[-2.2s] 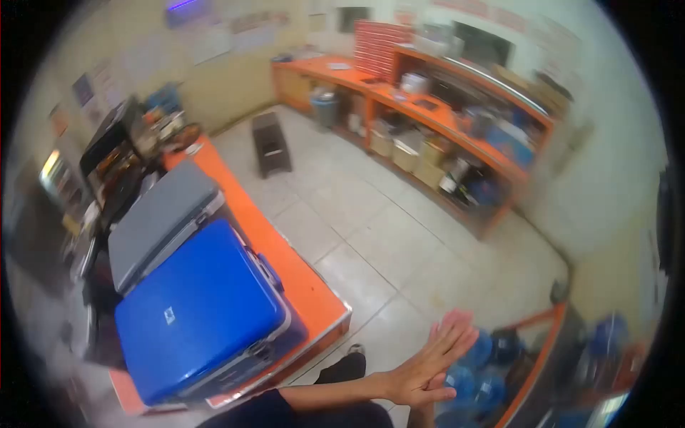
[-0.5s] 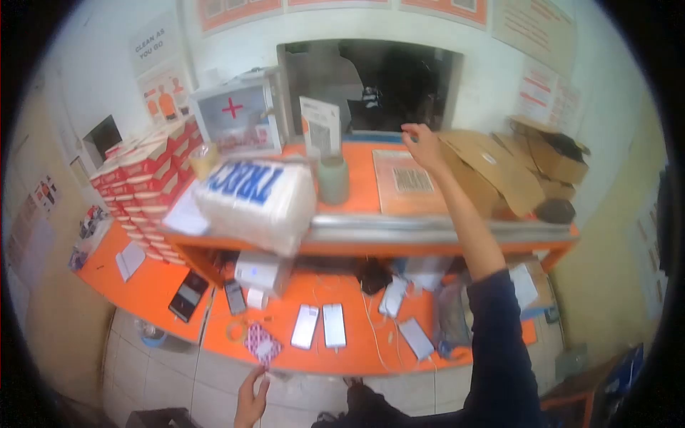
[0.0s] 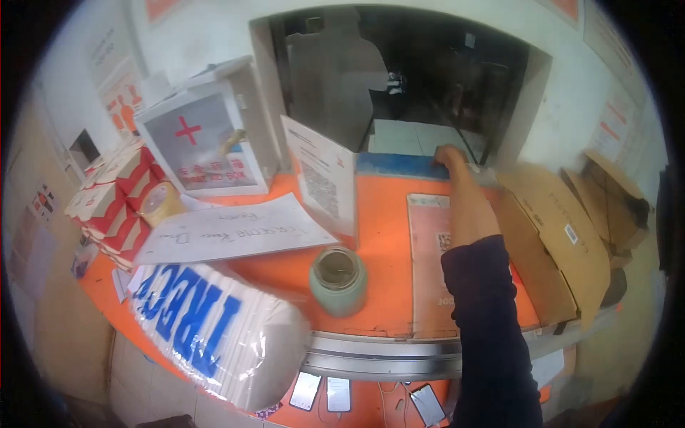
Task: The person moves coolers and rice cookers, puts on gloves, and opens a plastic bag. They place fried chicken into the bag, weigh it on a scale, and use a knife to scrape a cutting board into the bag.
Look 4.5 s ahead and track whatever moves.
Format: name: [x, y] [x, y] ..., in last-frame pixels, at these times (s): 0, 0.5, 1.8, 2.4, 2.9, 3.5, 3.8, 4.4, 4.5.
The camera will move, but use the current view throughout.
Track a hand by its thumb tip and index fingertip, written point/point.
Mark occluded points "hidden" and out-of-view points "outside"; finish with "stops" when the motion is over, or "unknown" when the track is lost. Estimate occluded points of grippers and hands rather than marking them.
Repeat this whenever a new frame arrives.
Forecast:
blue cloth: [469, 172] [518, 117] hidden hidden hidden hidden hidden hidden hidden

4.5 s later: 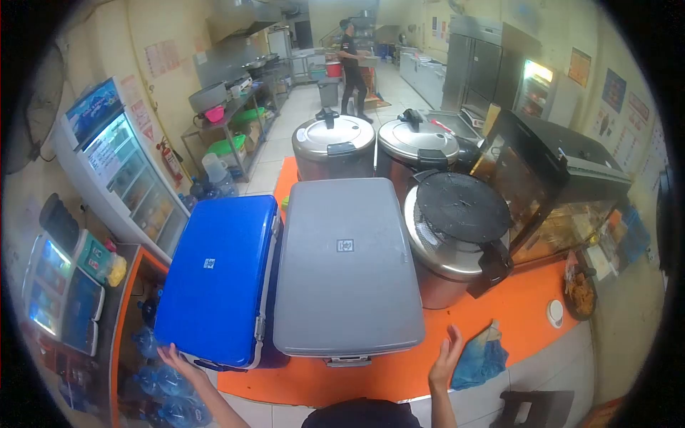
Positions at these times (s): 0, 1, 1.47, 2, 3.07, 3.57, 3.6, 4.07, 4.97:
blue cooler: [219, 278] [224, 283] [227, 283] [233, 285] [240, 272] [232, 283] stops
gray cooler: [348, 267] [343, 262] [328, 266] [328, 266] [355, 273] [342, 282] stops
left hand: [170, 345]/[159, 346] [161, 334]/[155, 331] [159, 321]/[159, 308] [158, 325]/[162, 317] [166, 303]/[174, 294] unknown
right hand: [443, 342]/[451, 330] [416, 310]/[409, 308] [249, 372]/[245, 358] [232, 348]/[225, 336] [415, 327]/[425, 319] unknown

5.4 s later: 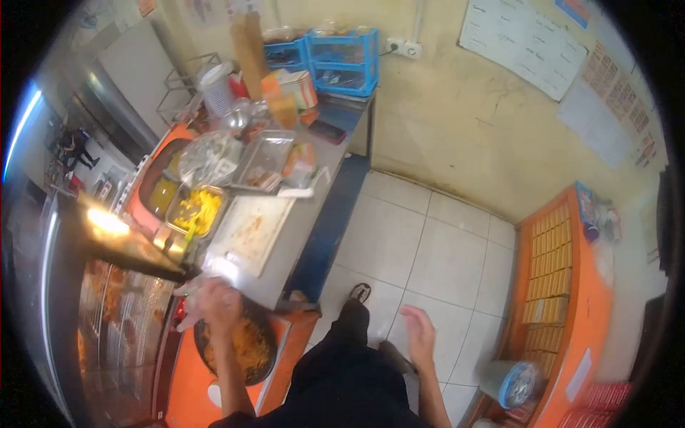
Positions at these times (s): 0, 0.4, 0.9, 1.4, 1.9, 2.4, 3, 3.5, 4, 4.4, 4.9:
clear plastic bag: hidden hidden [609, 253] [609, 253] [614, 255] [605, 262] hidden hidden [568, 357] [508, 364] [412, 407]
left hand: [234, 290]/[233, 291] [507, 224]/[512, 224] [580, 237]/[584, 236] [604, 237]/[605, 239] [609, 255]/[608, 257] [605, 263]/[605, 263] [610, 298]/[611, 301] [592, 324]/[593, 330] [544, 341]/[539, 350] [512, 333]/[505, 334] [416, 367]/[412, 366]
right hand: [410, 320]/[407, 313] [492, 229]/[488, 221] [597, 247]/[593, 233] [613, 251]/[611, 245] [603, 296]/[602, 293] [587, 287]/[582, 288] [574, 287]/[568, 293] [546, 319]/[542, 328] [534, 359]/[516, 375] [481, 326]/[453, 332] [355, 354]/[336, 355]

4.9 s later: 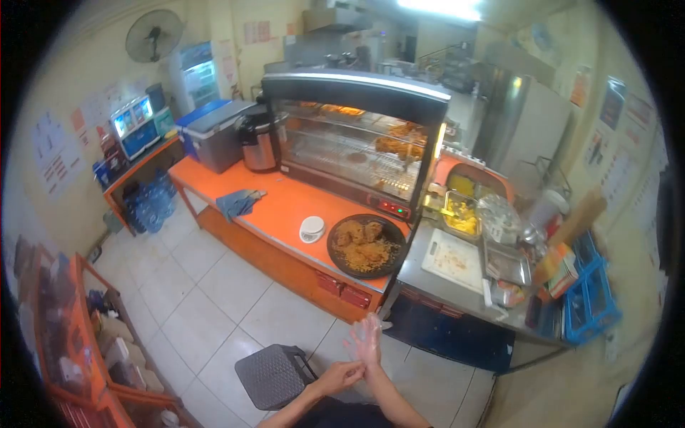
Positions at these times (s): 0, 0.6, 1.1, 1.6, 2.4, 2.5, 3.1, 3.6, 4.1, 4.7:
clear plastic bag: [316, 366] [317, 261] [259, 218] [226, 189] [212, 158] [214, 160] [224, 175] [231, 162] [214, 155] [216, 152]
left hand: [363, 373]/[362, 372] [291, 256]/[289, 261] [245, 216]/[245, 220] [234, 182]/[231, 187] [227, 157]/[226, 159] [229, 158]/[228, 159] [235, 171]/[236, 175] [226, 157]/[227, 156] [202, 139]/[199, 140] [198, 143]/[199, 140]
right hand: [377, 330]/[370, 319] [289, 239]/[287, 234] [251, 193]/[247, 199] [248, 194]/[239, 186] [236, 156]/[241, 160] [232, 154]/[239, 156] [243, 169]/[250, 161] [249, 161]/[250, 164] [234, 167]/[236, 175] [237, 162]/[235, 167]

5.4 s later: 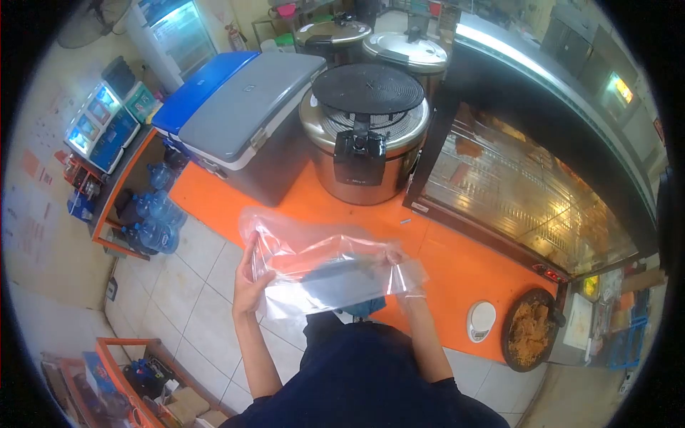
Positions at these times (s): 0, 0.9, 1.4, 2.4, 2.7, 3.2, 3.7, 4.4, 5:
clear plastic bag: [326, 267] [354, 280] [333, 284] [243, 322] [240, 332] [316, 292] [339, 298] [333, 270] [344, 274]
left hand: [276, 275]/[256, 234] [329, 282]/[332, 281] [316, 299]/[314, 293] [219, 318]/[219, 310] [222, 319]/[215, 320] [327, 309]/[313, 319] [324, 298]/[320, 294] [267, 293]/[268, 280] [321, 291]/[330, 271]
right hand: [393, 248]/[379, 254] [351, 300]/[348, 291] [342, 312]/[335, 298] [350, 305]/[346, 298] [347, 307]/[345, 302] [327, 320]/[327, 312] [340, 299]/[336, 282] [399, 259]/[396, 248] [363, 288]/[358, 270]

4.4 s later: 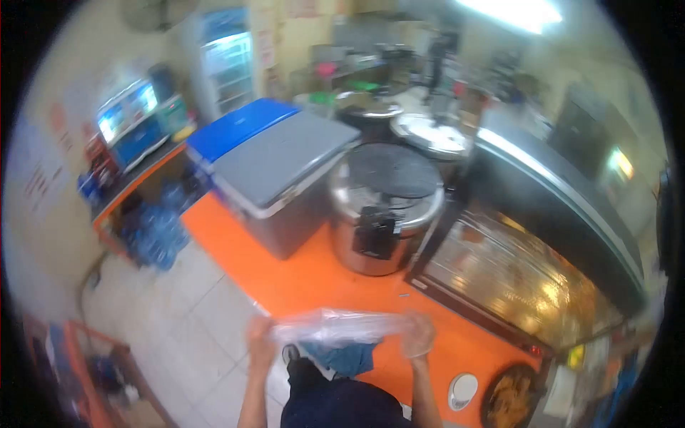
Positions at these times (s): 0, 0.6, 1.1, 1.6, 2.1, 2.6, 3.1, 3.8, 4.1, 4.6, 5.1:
clear plastic bag: [337, 326] [347, 332] [267, 254] [303, 368] [280, 368] [163, 213] [215, 342] [246, 377] [246, 361] [287, 350] [466, 374]
left hand: [271, 336]/[275, 324] [321, 344]/[335, 327] [167, 257]/[164, 241] [243, 366]/[243, 359] [249, 347]/[250, 341] [104, 245]/[101, 235] [186, 317]/[191, 321] [216, 379]/[216, 378] [221, 328]/[223, 330] [290, 350]/[283, 324] [452, 410]/[442, 388]
right hand: [397, 326]/[396, 315] [363, 346]/[361, 330] [337, 261]/[343, 241] [325, 355]/[324, 349] [304, 356]/[303, 345] [201, 264]/[199, 245] [240, 334]/[240, 325] [268, 393]/[267, 389] [285, 382]/[290, 376] [499, 411]/[509, 409] [502, 408]/[515, 392]

